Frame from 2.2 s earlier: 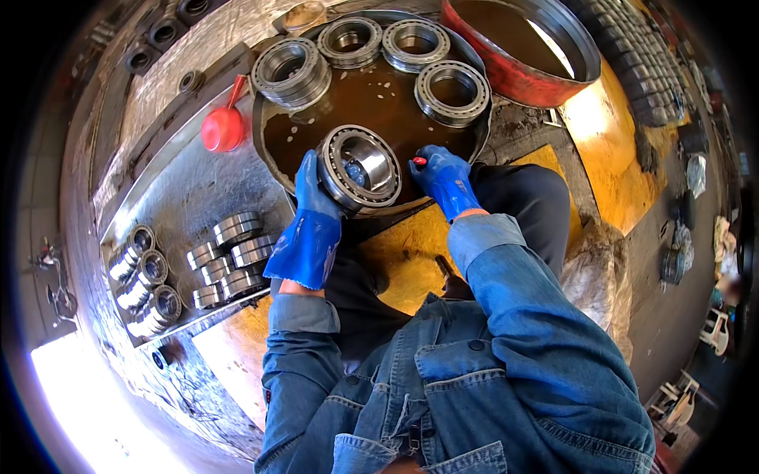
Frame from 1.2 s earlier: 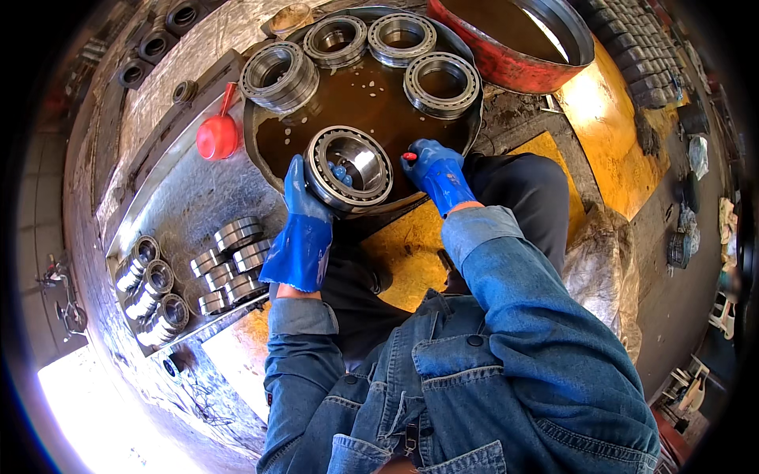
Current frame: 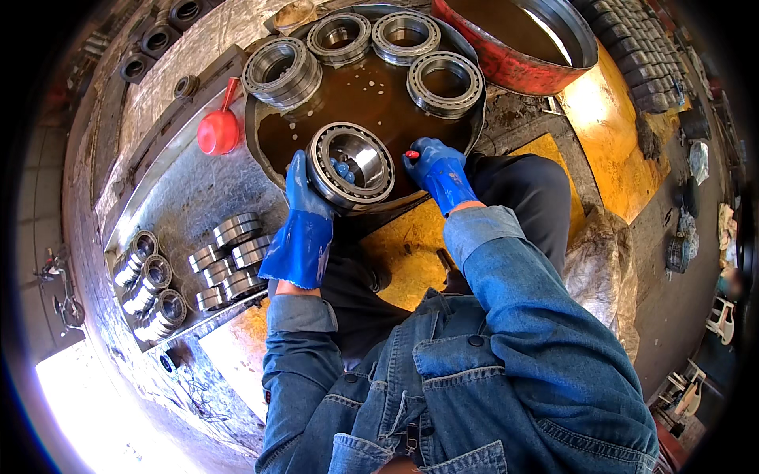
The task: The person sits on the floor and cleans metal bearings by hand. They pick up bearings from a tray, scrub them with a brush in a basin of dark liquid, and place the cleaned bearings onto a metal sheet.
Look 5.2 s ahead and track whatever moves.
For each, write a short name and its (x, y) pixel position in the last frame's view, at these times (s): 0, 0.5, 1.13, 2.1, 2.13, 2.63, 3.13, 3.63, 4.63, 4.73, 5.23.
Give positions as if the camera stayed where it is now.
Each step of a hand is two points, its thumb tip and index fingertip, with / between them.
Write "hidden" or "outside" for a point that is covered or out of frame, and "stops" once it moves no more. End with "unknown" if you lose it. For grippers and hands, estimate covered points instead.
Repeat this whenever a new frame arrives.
large steel roller bearing: (351, 166) (351, 166) (351, 165) (350, 164) (351, 168) (246, 191) (269, 275) (280, 266) (262, 273) stops
small brush with red-tipped handle: (413, 155) (413, 155) hidden (420, 151) (424, 153) (437, 134) (438, 136) (444, 134) (414, 154) (418, 153) (412, 150)
left hand: (294, 153)/(321, 152) (295, 153)/(323, 152) (294, 152)/(324, 153) (316, 146)/(335, 135) (316, 146)/(334, 134) (223, 203)/(235, 184) (241, 283)/(244, 270) (257, 274)/(263, 260) (251, 294)/(258, 296) (242, 287)/(250, 288) (298, 180)/(304, 172)

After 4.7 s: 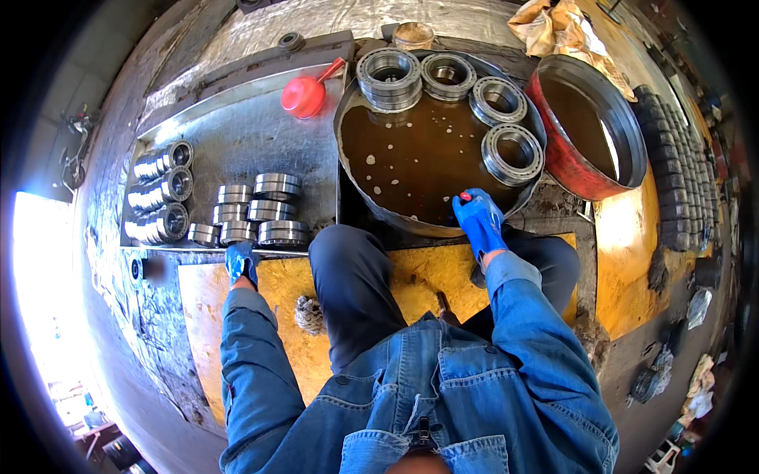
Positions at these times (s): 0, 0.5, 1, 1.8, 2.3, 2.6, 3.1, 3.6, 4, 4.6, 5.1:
large steel roller bearing: (389, 73) (389, 73) (389, 73) (393, 83) (414, 144) (414, 173) (402, 170) stops
small brush with red-tipped handle: (465, 198) (461, 193) hidden hidden (465, 131) stops
left hand: (250, 240)/(256, 244) (358, 171)/(364, 168) (400, 145)/(408, 150) (376, 129)/(383, 137) (395, 119)/(416, 123) (405, 158)/(414, 147) (412, 167)/(401, 162) (412, 169)/(387, 164) stops
right hand: (458, 198)/(469, 195) (448, 200)/(457, 202) (473, 151)/(479, 149) (392, 116)/(395, 97) (397, 154)/(399, 150) (400, 180)/(410, 178) (400, 209)/(393, 191) (392, 198)/(381, 192) (393, 191)/(384, 188) (395, 183)/(385, 183) (392, 192)/(386, 182)

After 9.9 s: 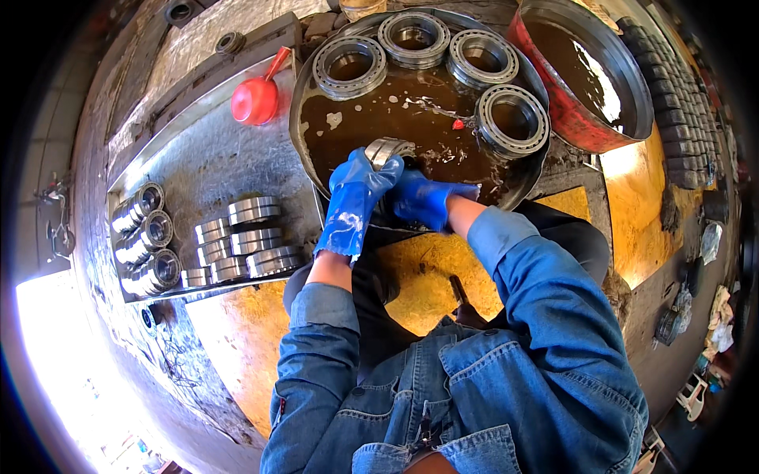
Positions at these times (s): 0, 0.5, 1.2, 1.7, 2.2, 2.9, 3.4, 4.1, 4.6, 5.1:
large steel roller bearing: (388, 160) (387, 160) (386, 161) (383, 162) (385, 162) (377, 165) (370, 170) (376, 179) (379, 168) (382, 168)
left hand: (400, 161)/(366, 155) (397, 162)/(363, 158) (396, 161)/(362, 156) (397, 161)/(362, 156) (394, 155)/(364, 154) (394, 169)/(349, 161) (380, 175)/(355, 166) (387, 163)/(377, 144) (385, 186)/(341, 153) (377, 179)/(342, 158)
right hand: (376, 185)/(366, 172) (380, 188)/(370, 178) (382, 185)/(376, 189) (387, 197)/(379, 192) (381, 191)/(370, 192) (444, 199)/(432, 182) (424, 183)/(417, 177) (396, 172)/(395, 179) (399, 169)/(398, 167) (379, 169)/(376, 161)

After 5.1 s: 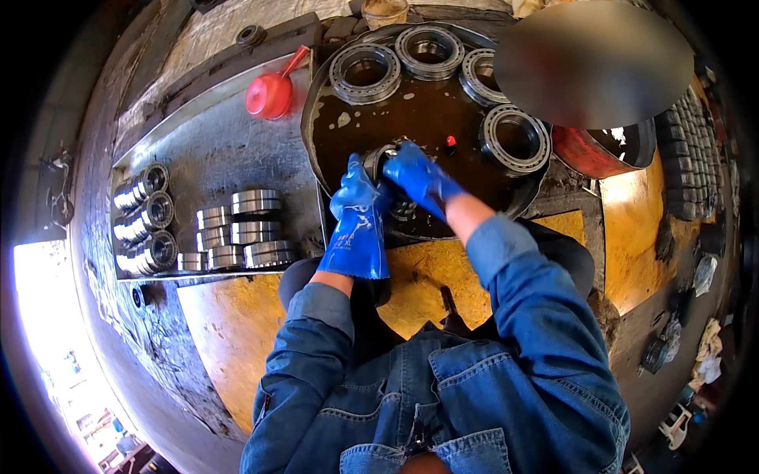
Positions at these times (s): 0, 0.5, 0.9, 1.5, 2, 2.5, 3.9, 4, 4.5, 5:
large steel roller bearing: (387, 173) (385, 174) (383, 174) (398, 169) (401, 167) (393, 163) (390, 165) (399, 156) (381, 175) (382, 173)
left hand: (381, 182)/(349, 159) (376, 179)/(348, 159) (379, 177)/(349, 157) (384, 178)/(353, 157) (386, 177)/(355, 157) (392, 168)/(381, 149) (387, 169)/(373, 156) (392, 164)/(385, 149) (381, 175)/(353, 151) (380, 176)/(353, 153)
right hand: (384, 174)/(382, 166) (392, 181)/(414, 159) (385, 173)/(390, 164) (389, 179)/(406, 153) (391, 164)/(390, 156) (390, 165)/(395, 147) (400, 159)/(403, 141) (398, 165)/(406, 144) (383, 160)/(386, 153) (384, 163)/(385, 156)

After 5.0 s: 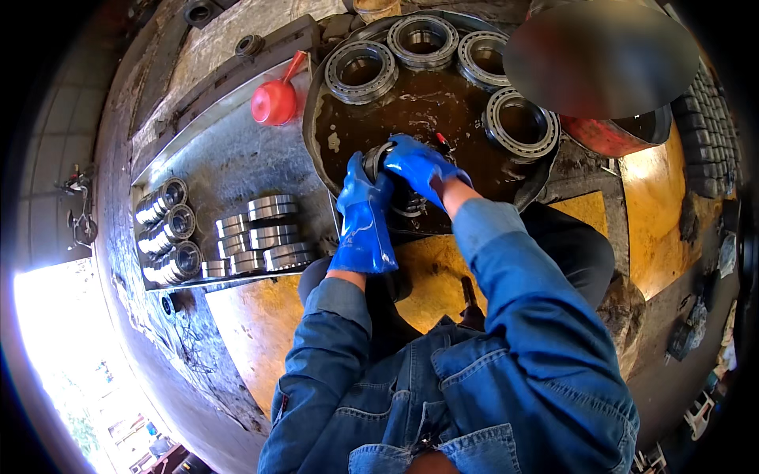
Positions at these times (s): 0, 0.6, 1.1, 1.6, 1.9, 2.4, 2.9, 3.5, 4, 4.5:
right hand: (388, 162)/(390, 153) (393, 171)/(404, 155) (391, 169)/(399, 149) (394, 172)/(391, 153) (394, 165)/(400, 152) (385, 174)/(400, 154) (390, 172)/(406, 149) (391, 162)/(395, 158) (391, 169)/(398, 146) (388, 167)/(402, 145)

